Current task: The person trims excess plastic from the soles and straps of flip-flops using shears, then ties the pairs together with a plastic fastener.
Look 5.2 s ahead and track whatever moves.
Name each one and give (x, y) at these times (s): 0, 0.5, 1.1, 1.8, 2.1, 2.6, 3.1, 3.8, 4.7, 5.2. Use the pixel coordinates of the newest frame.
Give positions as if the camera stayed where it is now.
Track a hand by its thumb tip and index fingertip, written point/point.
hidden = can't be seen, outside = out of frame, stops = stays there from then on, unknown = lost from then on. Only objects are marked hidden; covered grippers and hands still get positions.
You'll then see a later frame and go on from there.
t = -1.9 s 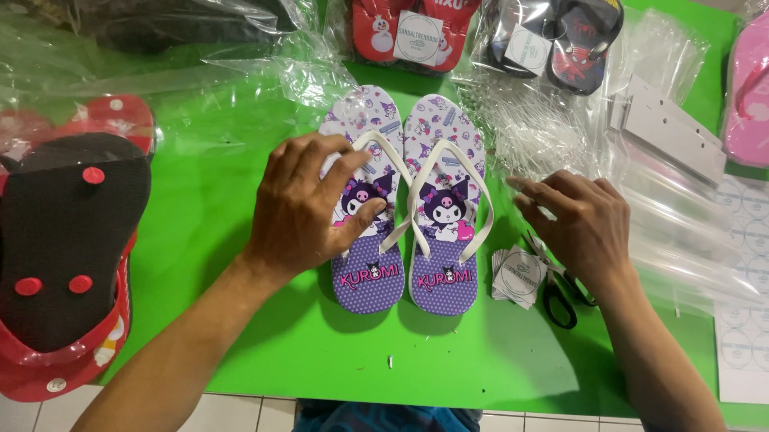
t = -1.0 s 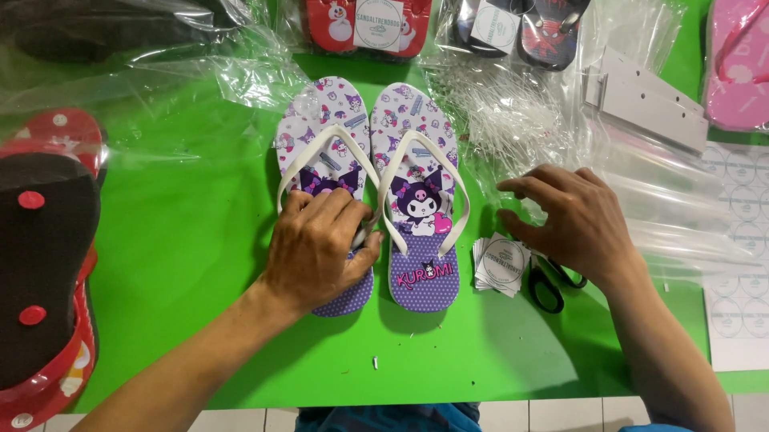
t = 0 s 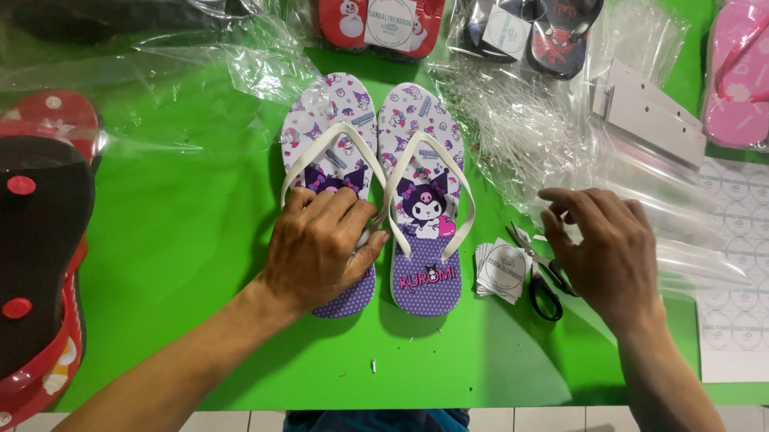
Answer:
thin plastic loop fastener: hidden (530, 213) (483, 191) (424, 187) (420, 187) (419, 183) (397, 199) (463, 188) (410, 227) (417, 231)
left hand: (382, 231)/(369, 213) (365, 203)/(358, 190) (359, 202)/(355, 180) (356, 197)/(350, 187) (345, 193)/(344, 195) (366, 194)/(371, 192) (374, 205)/(382, 202) (378, 215)/(371, 196) (391, 246)/(406, 228) (393, 250)/(406, 243)
right hand: (548, 217)/(545, 199) (537, 221)/(532, 206) (494, 200)/(492, 194) (434, 199)/(433, 190) (440, 195)/(433, 188) (435, 184)/(432, 178) (413, 200)/(414, 192) (487, 175)/(502, 184) (460, 203)/(475, 206) (452, 205)/(470, 211)

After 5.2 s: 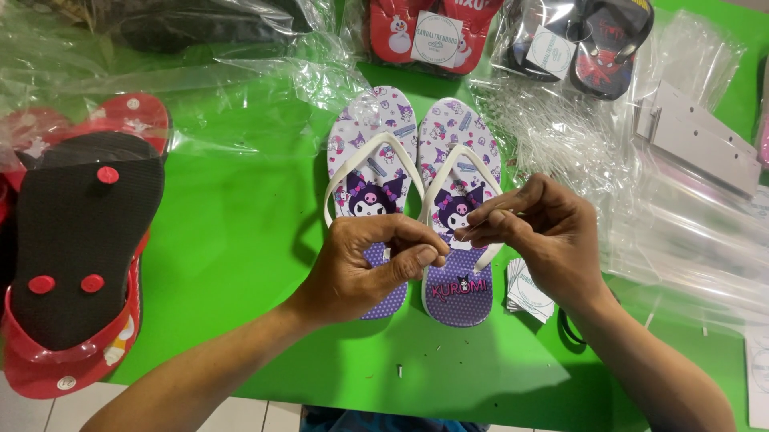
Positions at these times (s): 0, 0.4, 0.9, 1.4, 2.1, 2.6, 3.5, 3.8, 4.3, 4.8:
black-handled scissors: (571, 326) (571, 326) (571, 326) (571, 326) (571, 326) (571, 326) (561, 294) (567, 298) (577, 319) (469, 251)
thin plastic loop fastener: (454, 240) (466, 255) (447, 246) (433, 254) (443, 254) (411, 233) (402, 218) (411, 224) (421, 246) (436, 264)
left hand: (431, 256)/(443, 251) (442, 280)/(449, 235) (437, 267)/(435, 259) (436, 264)/(429, 261) (436, 249)/(435, 246) (418, 238)/(409, 233) (402, 226)/(400, 232) (412, 237)/(401, 244) (417, 248)/(408, 255) (434, 273)/(431, 280)
right hand: (490, 217)/(507, 224) (519, 209)/(529, 212) (498, 228)/(506, 229) (467, 238)/(479, 184) (451, 261)/(454, 263) (577, 317)/(571, 287) (594, 326)/(593, 274) (588, 330)/(594, 277) (615, 348)/(607, 292) (465, 273)/(486, 221)

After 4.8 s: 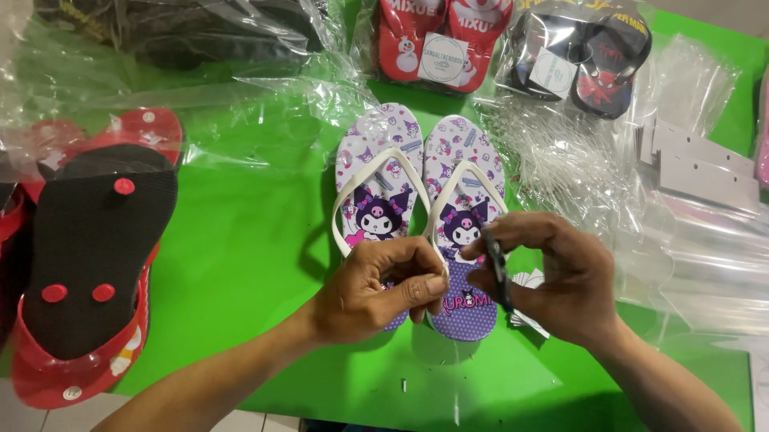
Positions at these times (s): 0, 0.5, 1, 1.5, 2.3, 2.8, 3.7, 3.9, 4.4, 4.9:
black-handled scissors: (496, 271) (488, 251) (488, 243) (479, 273) (490, 276) (496, 279) (502, 289) (503, 290) (507, 296) (502, 290)
thin plastic loop fastener: (445, 278) (416, 313) (401, 256) (376, 234) (392, 237) (368, 242) (382, 270) (388, 320) (392, 330) (373, 303)
left hand: (442, 287)/(439, 294) (427, 266)/(430, 284) (432, 260)/(435, 246) (426, 254)/(429, 251) (424, 257)/(425, 251) (422, 262)/(426, 257) (424, 265)/(424, 259) (419, 269)/(418, 259) (419, 274)/(411, 269) (420, 265)/(413, 260)
right hand: (472, 287)/(493, 236) (455, 268)/(468, 231) (445, 261)/(476, 227) (453, 310)/(472, 254) (453, 300)/(479, 268) (453, 297)/(482, 268) (451, 312)/(480, 272) (447, 312)/(477, 272) (443, 306)/(473, 275) (443, 300)/(473, 271)

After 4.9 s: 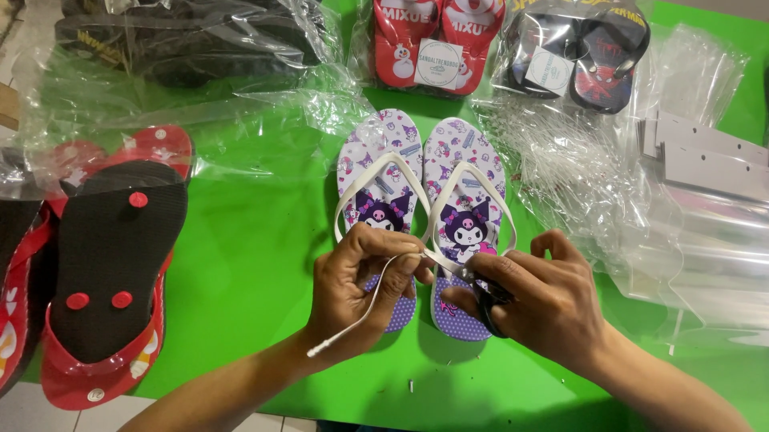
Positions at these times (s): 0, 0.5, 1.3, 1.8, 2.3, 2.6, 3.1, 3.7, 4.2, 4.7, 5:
black-handled scissors: (476, 283) (482, 284) (482, 283) (479, 289) (476, 289) (475, 287) (477, 289) (510, 268) (514, 271) (508, 275) (499, 277)
thin plastic loop fastener: (371, 304) (363, 263) (363, 243) (371, 250) (363, 248) (364, 238) (367, 253) (431, 343) (449, 274) (479, 262) (471, 265)
left hand: (416, 266)/(409, 261) (418, 262)/(417, 259) (418, 258)/(416, 261) (425, 269)/(425, 267) (421, 264)/(423, 265) (420, 265)/(424, 265) (421, 268)/(423, 265) (439, 286)/(434, 282) (438, 283)/(440, 270) (445, 282)/(444, 276) (437, 274)/(435, 269)
right hand: (443, 300)/(472, 271) (450, 302)/(482, 271) (445, 308)/(481, 269) (442, 310)/(479, 269) (441, 302)/(476, 274) (441, 317)/(471, 272) (441, 309)/(472, 277) (457, 283)/(469, 252) (465, 281)/(478, 252) (459, 276)/(480, 250) (452, 280)/(471, 249)

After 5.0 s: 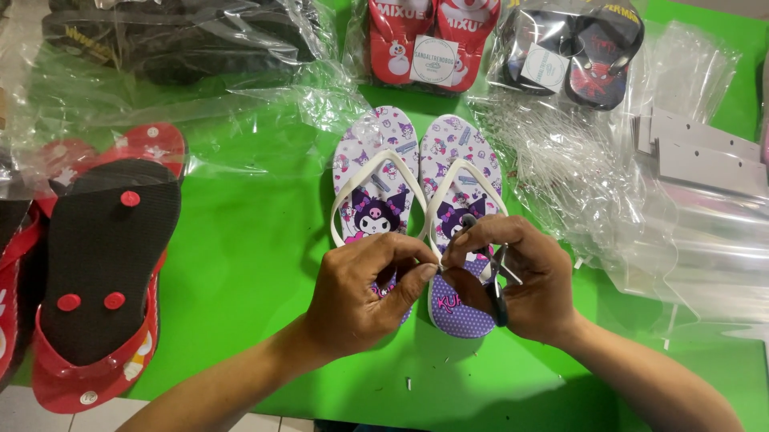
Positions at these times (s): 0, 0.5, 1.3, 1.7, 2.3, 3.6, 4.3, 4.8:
black-handled scissors: (494, 274) (478, 273) (471, 274) (470, 283) (465, 282) (471, 276) (468, 277) (466, 270)
thin plastic loop fastener: (466, 262) (462, 266) (417, 257) (417, 268) (418, 264) (415, 247) (410, 245) (410, 242)
left hand: (431, 271)/(430, 266) (429, 267)/(433, 257) (407, 257)/(411, 257) (409, 263)/(415, 265) (407, 258)/(415, 265) (403, 259)/(403, 249) (403, 257)/(400, 248) (399, 248)/(398, 245)
right hand: (446, 277)/(466, 246) (434, 281)/(460, 256) (451, 291)/(454, 251) (448, 291)/(451, 256) (437, 289)/(456, 257) (439, 301)/(466, 258) (437, 293)/(467, 260) (435, 296)/(461, 255)

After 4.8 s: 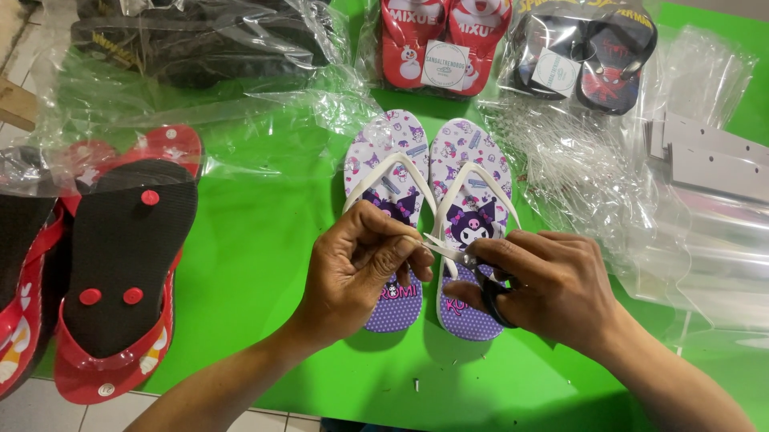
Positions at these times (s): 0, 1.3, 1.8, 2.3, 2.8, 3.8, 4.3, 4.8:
black-handled scissors: (477, 271) (478, 282) (480, 279) (555, 213) (598, 198) (607, 230) stops
thin plastic loop fastener: (422, 242) (430, 255) (431, 256) (417, 225) (425, 224) (481, 222) (530, 202) (483, 208)
left hand: (411, 248)/(411, 246) (421, 252)/(425, 257) (422, 252)/(425, 258) (408, 232)/(411, 228) (420, 231)/(416, 230) (480, 225)/(470, 229) (437, 224)/(434, 221) (472, 381)/(471, 376)
right hand: (445, 297)/(472, 257) (443, 308)/(470, 259) (449, 289)/(473, 263) (522, 232)/(544, 187) (591, 221)/(598, 175) (486, 234)/(487, 217) (567, 201)/(566, 195) (534, 197)/(539, 199)

